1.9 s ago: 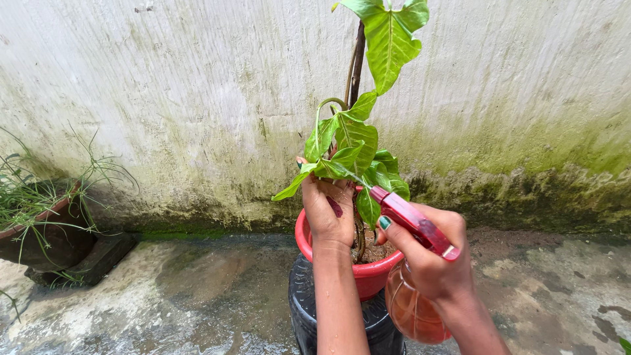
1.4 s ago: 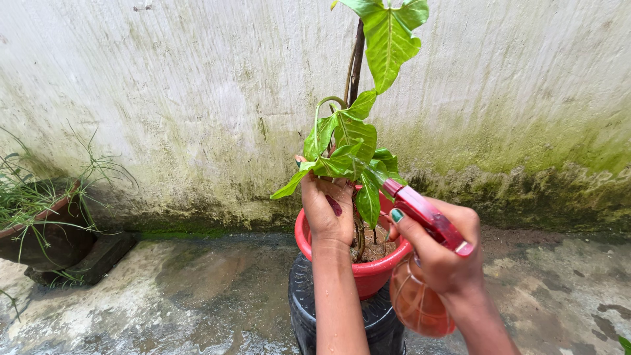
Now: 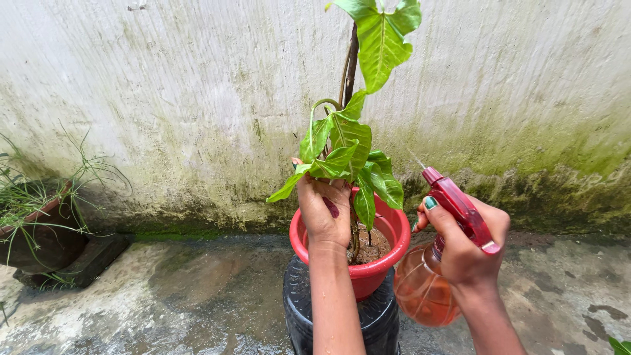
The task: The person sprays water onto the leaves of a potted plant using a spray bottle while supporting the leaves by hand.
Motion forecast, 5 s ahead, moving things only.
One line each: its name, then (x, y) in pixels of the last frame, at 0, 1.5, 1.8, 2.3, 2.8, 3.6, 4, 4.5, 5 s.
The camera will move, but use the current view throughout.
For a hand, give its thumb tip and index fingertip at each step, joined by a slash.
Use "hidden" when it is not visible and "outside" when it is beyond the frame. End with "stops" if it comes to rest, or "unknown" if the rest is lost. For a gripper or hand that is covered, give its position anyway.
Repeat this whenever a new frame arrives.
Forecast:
orange spray bottle with red trigger head: (428, 274) (443, 285) (450, 284) (453, 286) (423, 295) (408, 297) (434, 289) (450, 290) (448, 289)
right hand: (433, 206)/(424, 200) (433, 212)/(423, 214) (439, 211)/(427, 210) (441, 214)/(429, 212) (403, 226)/(391, 227) (387, 229)/(379, 229) (419, 217)/(410, 216) (435, 215)/(425, 218) (436, 213)/(426, 214)

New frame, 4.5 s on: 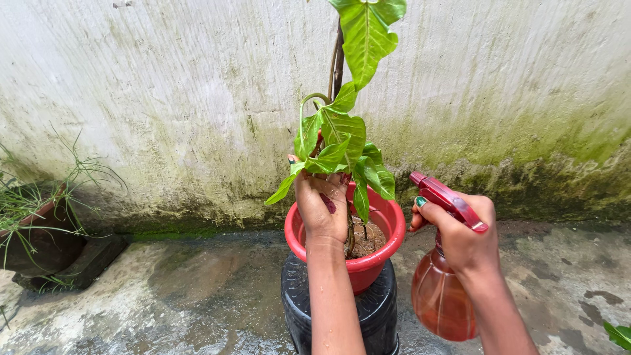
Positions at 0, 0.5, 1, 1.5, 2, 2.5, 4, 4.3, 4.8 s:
orange spray bottle with red trigger head: (442, 278) (440, 277) (444, 278) (444, 279) (447, 283) (440, 283) (433, 289) (436, 282) (444, 282)
left hand: (300, 162)/(312, 141) (302, 164)/(314, 143) (302, 167)/(318, 147) (300, 182)/(344, 158) (303, 181)/(344, 159) (321, 170)/(335, 159) (310, 173)/(342, 155) stops
right hand: (426, 205)/(416, 208) (427, 203)/(418, 205) (429, 203)/(421, 203) (427, 204)/(418, 204) (429, 206)/(419, 207) (422, 206)/(411, 208) (410, 213)/(399, 216) (417, 207)/(408, 207) (425, 206)/(416, 206)

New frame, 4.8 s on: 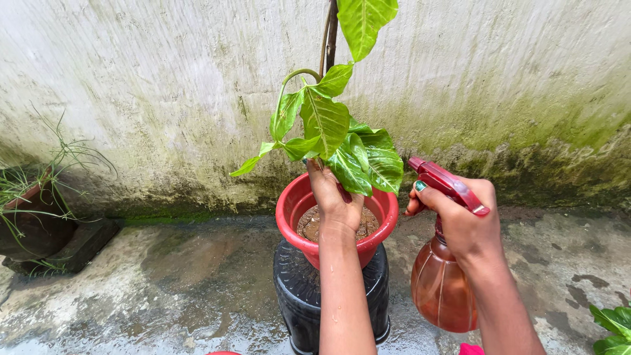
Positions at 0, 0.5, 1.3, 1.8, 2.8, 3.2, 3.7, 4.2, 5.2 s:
orange spray bottle with red trigger head: (441, 268) (444, 266) (451, 274) (443, 273) (433, 277) (438, 272) (449, 269) (452, 272) (462, 273)
right hand: (423, 190)/(414, 191) (437, 186)/(425, 189) (429, 192)/(419, 196) (424, 192)/(414, 196) (405, 202)/(395, 204) (414, 195)/(404, 196) (433, 189)/(423, 192) (432, 193)/(421, 198) (441, 193)/(431, 197)

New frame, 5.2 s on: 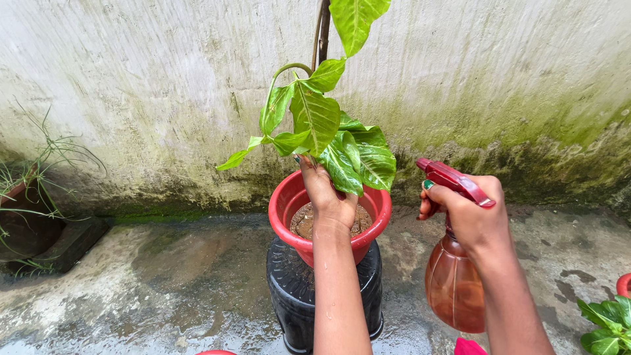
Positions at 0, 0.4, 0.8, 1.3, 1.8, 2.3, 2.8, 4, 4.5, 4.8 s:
orange spray bottle with red trigger head: (455, 268) (437, 274) (433, 268) (427, 266) (420, 266) (408, 265) (406, 268) (420, 263) (410, 251) (409, 244)
right hand: (434, 190)/(424, 194) (413, 195)/(405, 200) (412, 194)/(403, 200) (408, 192)/(399, 198) (396, 197)/(387, 199) (388, 193)/(379, 195) (384, 198)/(373, 200) (406, 191)/(393, 193) (401, 190)/(390, 187) (407, 194)/(397, 188)

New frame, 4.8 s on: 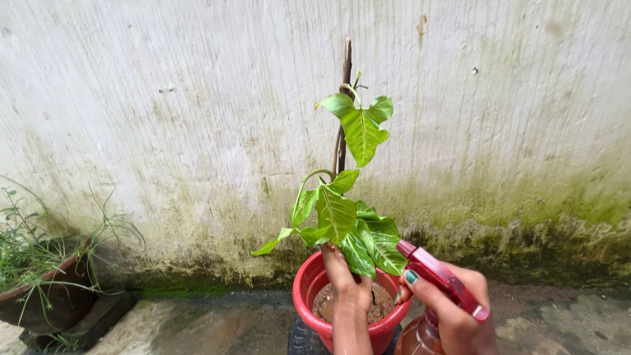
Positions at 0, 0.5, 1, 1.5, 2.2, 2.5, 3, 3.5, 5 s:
orange spray bottle with red trigger head: (424, 335) (436, 331) (456, 316) (488, 307) (488, 284) (498, 279) (499, 298) (494, 291) (479, 295)
left hand: (320, 238)/(344, 222) (321, 240)/(346, 224) (291, 245)/(303, 231) (292, 130)/(326, 140) (321, 126)/(358, 122) (330, 133)/(357, 124) (330, 136)/(357, 127) stops
right hand: (417, 284)/(409, 276) (436, 278)/(426, 270) (453, 266)/(448, 263) (452, 202)/(433, 202) (447, 166)/(431, 173) (449, 172)/(435, 180) (440, 189)/(429, 199) (441, 186)/(431, 192) (436, 193)/(424, 201)

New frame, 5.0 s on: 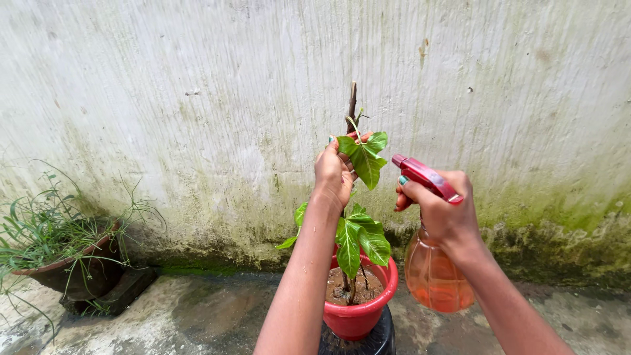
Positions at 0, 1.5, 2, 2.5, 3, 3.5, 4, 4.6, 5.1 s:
orange spray bottle with red trigger head: (434, 258) (437, 265) (434, 267) (433, 265) (434, 266) (432, 266) (433, 265) (437, 276) (436, 281)
left hand: (333, 141)/(356, 134) (331, 142)/(352, 137) (332, 144)/(349, 146) (333, 146)/(350, 147) stops
right hand: (409, 183)/(400, 190) (412, 192)/(405, 199) (411, 192)/(402, 196) (411, 191)/(403, 198) (411, 195)/(403, 199) (408, 198)/(400, 207) (413, 192)/(406, 200) (419, 202)/(412, 209) (417, 210)/(411, 219)

